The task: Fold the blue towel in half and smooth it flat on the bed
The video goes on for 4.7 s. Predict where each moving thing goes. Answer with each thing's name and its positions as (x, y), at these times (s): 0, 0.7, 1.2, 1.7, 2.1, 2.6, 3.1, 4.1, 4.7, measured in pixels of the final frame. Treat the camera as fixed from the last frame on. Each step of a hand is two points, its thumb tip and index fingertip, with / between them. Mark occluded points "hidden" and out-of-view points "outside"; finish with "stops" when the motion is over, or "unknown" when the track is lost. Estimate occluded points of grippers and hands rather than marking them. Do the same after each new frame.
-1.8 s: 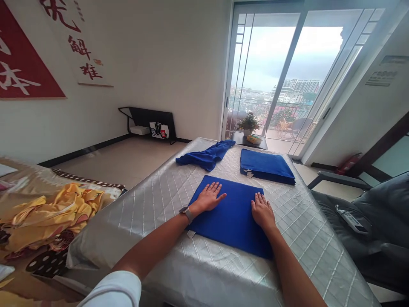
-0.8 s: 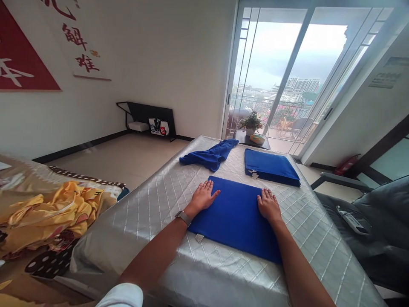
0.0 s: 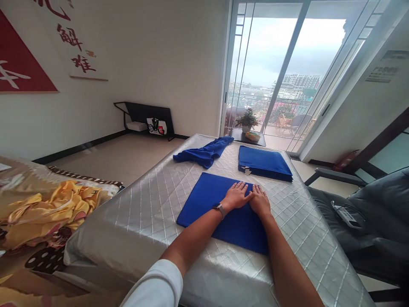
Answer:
left hand: (253, 194)/(249, 185) (214, 182)/(208, 175) (214, 181)/(208, 173) (253, 215)/(251, 201) (216, 204)/(213, 191) (211, 205)/(207, 192) (210, 203)/(205, 191) (199, 226)/(197, 206) (200, 225)/(196, 206)
right hand: (251, 193)/(253, 186) (252, 192)/(254, 185) (250, 205)/(254, 197) (250, 207)/(252, 197) (250, 206)/(253, 197) (249, 215)/(250, 203) (247, 231)/(252, 218) stops

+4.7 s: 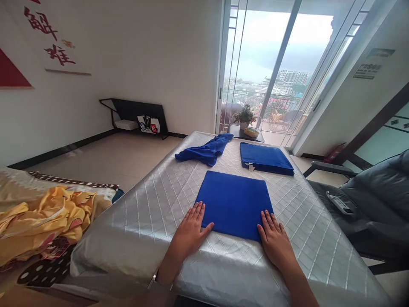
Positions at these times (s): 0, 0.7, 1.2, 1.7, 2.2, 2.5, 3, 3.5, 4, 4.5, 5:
left hand: (213, 224)/(206, 204) (213, 226)/(205, 203) (211, 222)/(204, 204) (203, 222)/(203, 205) (250, 224)/(246, 206) (257, 220)/(252, 203) (211, 215)/(204, 198) (265, 211)/(262, 197) (230, 191)/(226, 182) (220, 188)/(215, 179) (220, 187)/(214, 179)
right hand: (259, 227)/(261, 213) (257, 207)/(259, 196) (255, 202)/(259, 193) stops

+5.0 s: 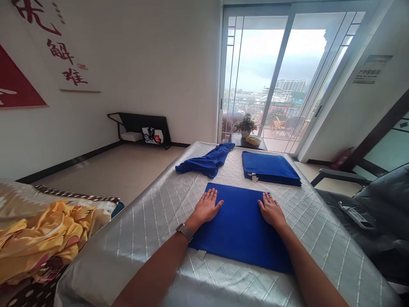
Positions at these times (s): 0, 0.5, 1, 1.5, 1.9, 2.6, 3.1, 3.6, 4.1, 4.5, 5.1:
left hand: (222, 200)/(216, 190) (217, 197)/(210, 188) (258, 201)/(251, 192) (245, 194)/(237, 187) (222, 188)/(213, 182) (222, 188)/(214, 182) (222, 188)/(214, 182) (273, 201)/(268, 193) (238, 193)/(232, 186) (223, 190)/(215, 183) (223, 189)/(216, 182)

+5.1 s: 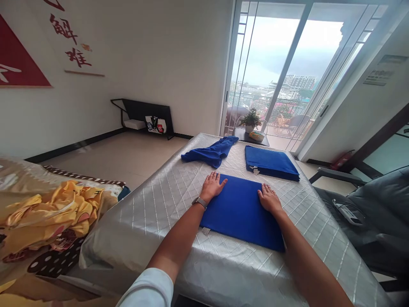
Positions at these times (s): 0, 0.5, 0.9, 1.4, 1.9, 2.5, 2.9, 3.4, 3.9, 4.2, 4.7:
left hand: (226, 180)/(219, 173) (226, 180)/(218, 173) (248, 195)/(240, 183) (250, 207)/(244, 194) (220, 202)/(213, 189) (219, 200)/(212, 188) (265, 236)/(259, 215) (225, 222)/(219, 204) (217, 223)/(207, 202) stops

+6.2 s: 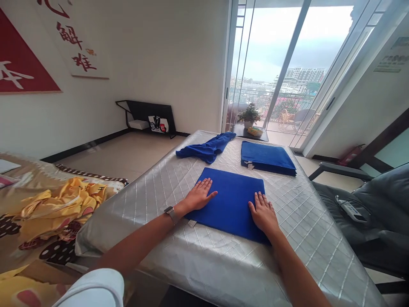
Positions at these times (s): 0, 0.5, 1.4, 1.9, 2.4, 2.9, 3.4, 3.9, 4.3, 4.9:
left hand: (218, 193)/(215, 181) (212, 192)/(208, 180) (212, 193)/(207, 181) (258, 194)/(253, 184) (242, 189)/(237, 180) (221, 179)/(215, 171) (218, 176)/(211, 170) (217, 177)/(211, 170) (242, 181)/(235, 173) (233, 178)/(227, 172)
right hand: (251, 203)/(256, 193) (251, 203)/(256, 194) (250, 190)/(255, 184) (252, 193)/(254, 184) (251, 191)/(255, 183) (251, 191)/(255, 184) (250, 183)/(256, 178) stops

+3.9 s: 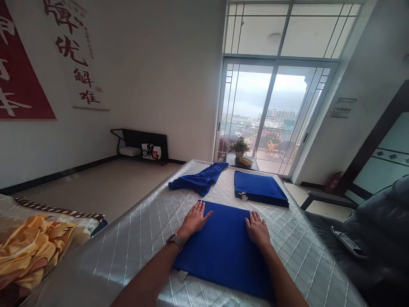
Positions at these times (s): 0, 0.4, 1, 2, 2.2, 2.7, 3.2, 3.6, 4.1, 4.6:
left hand: (211, 212)/(204, 203) (237, 216)/(229, 206) (227, 212)/(221, 205) (213, 208)/(205, 200) (213, 208)/(205, 200) (212, 208)/(205, 201) (212, 208)/(205, 200) (258, 228)/(256, 219) (223, 221)/(219, 210) (213, 219)/(208, 208)
right hand: (247, 219)/(250, 212) (247, 220)/(250, 212) (248, 219)/(251, 212) (248, 219)/(251, 212) (248, 221)/(251, 212) (247, 226)/(251, 218) (246, 226)/(251, 218) (247, 231)/(249, 218) (247, 226)/(251, 218) (247, 227)/(251, 218)

